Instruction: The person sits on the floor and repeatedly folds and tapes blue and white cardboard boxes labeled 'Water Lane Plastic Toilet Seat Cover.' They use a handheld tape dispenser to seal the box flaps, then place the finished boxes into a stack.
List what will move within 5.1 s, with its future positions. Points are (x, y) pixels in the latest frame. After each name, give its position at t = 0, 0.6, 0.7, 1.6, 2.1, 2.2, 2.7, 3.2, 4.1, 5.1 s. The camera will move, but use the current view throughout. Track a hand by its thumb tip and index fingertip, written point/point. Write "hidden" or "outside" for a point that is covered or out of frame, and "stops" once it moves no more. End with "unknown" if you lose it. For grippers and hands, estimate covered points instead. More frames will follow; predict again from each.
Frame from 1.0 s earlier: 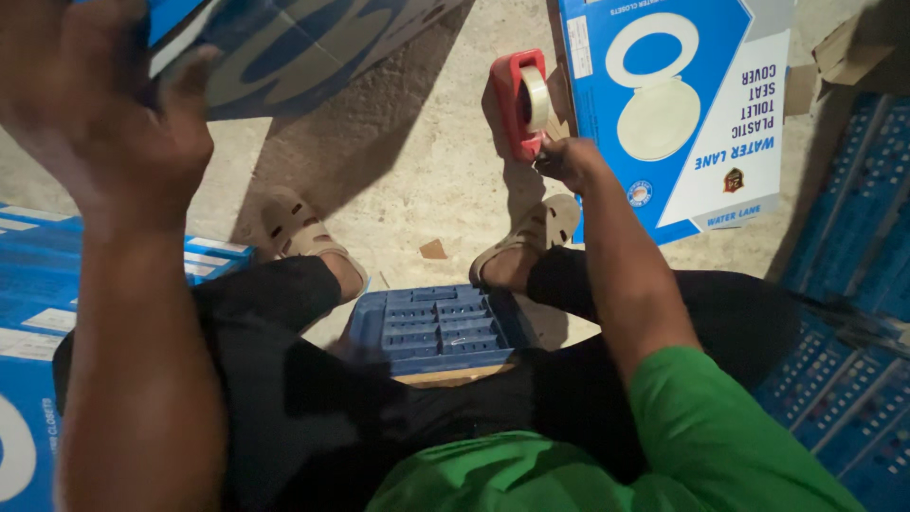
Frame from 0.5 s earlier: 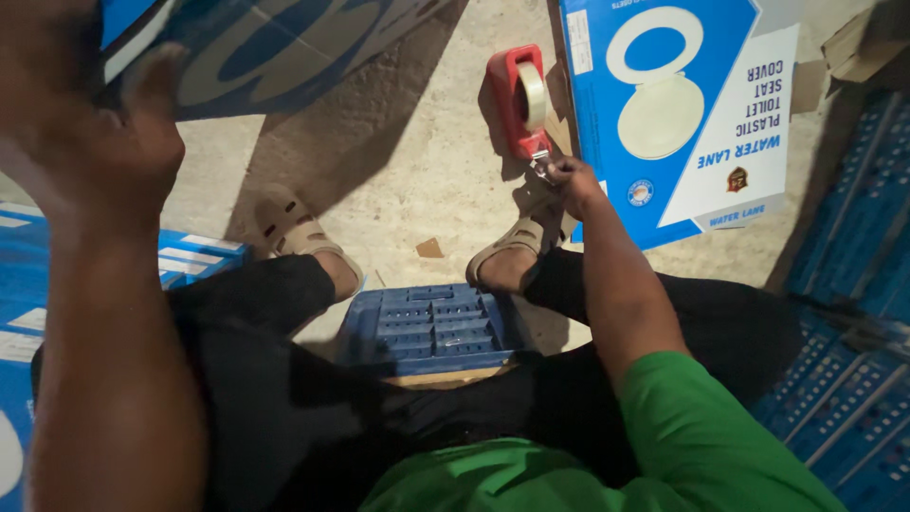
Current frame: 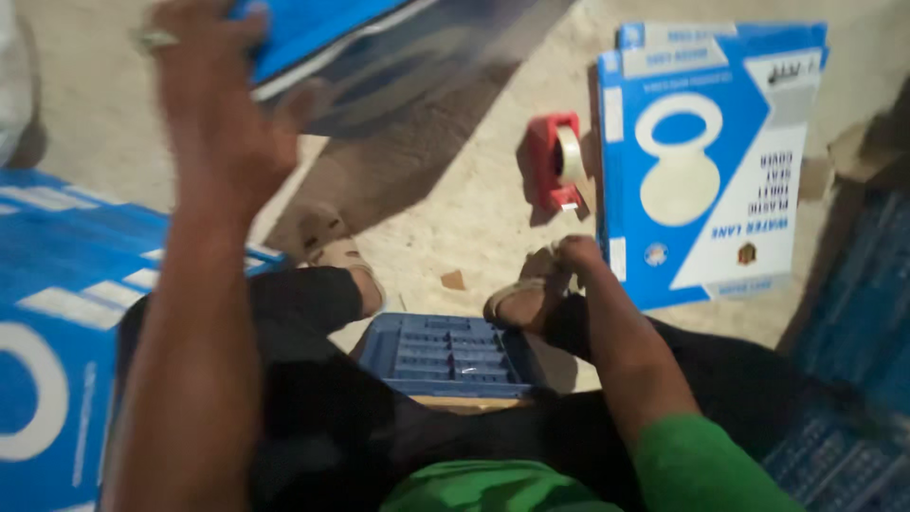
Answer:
blue and white toilet seat cover box: (384, 50) (444, 36) (444, 33) (438, 15) (464, 15) (451, 14) (434, 14) (420, 25) outside outside
left hand: (308, 94)/(257, 45) (350, 79)/(333, 14) (362, 79)/(336, 16) (380, 60)/outside (374, 66)/outside (357, 80)/outside (331, 89)/outside (318, 81)/outside (298, 62)/(257, 8) (401, 37)/outside
right hand: (545, 245)/(545, 243) (399, 58)/(405, 64) (402, 46)/(408, 56) (450, 36)/outside outside outside (385, 89)/outside (345, 56)/outside (343, 45)/outside outside

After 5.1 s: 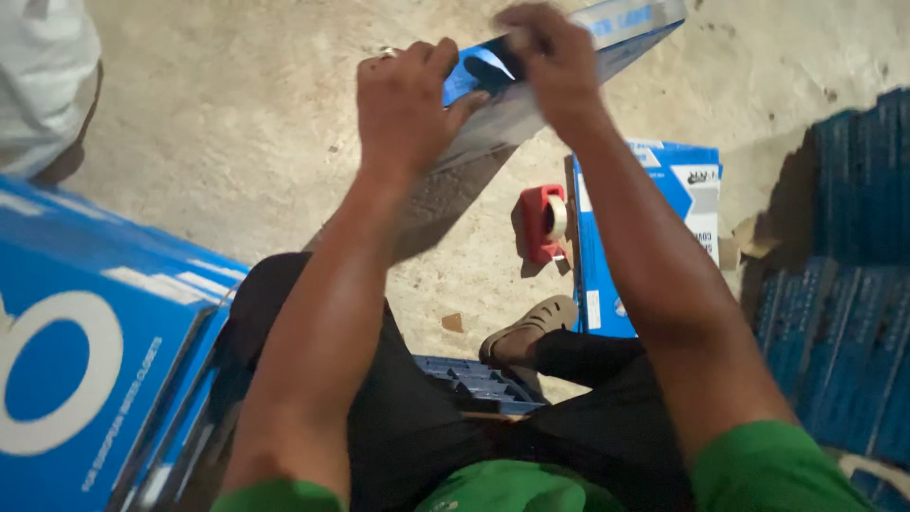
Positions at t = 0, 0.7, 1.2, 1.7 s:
blue and white toilet seat cover box: (526, 85) (471, 123) stops
left hand: (487, 104)/(456, 65) (400, 120)/(408, 93) (394, 125)/(405, 97) (405, 123)/(413, 99)
right hand: (512, 39)/(506, 26) (571, 269)/(571, 267) (538, 259)/(542, 259) (546, 250)/(549, 256)

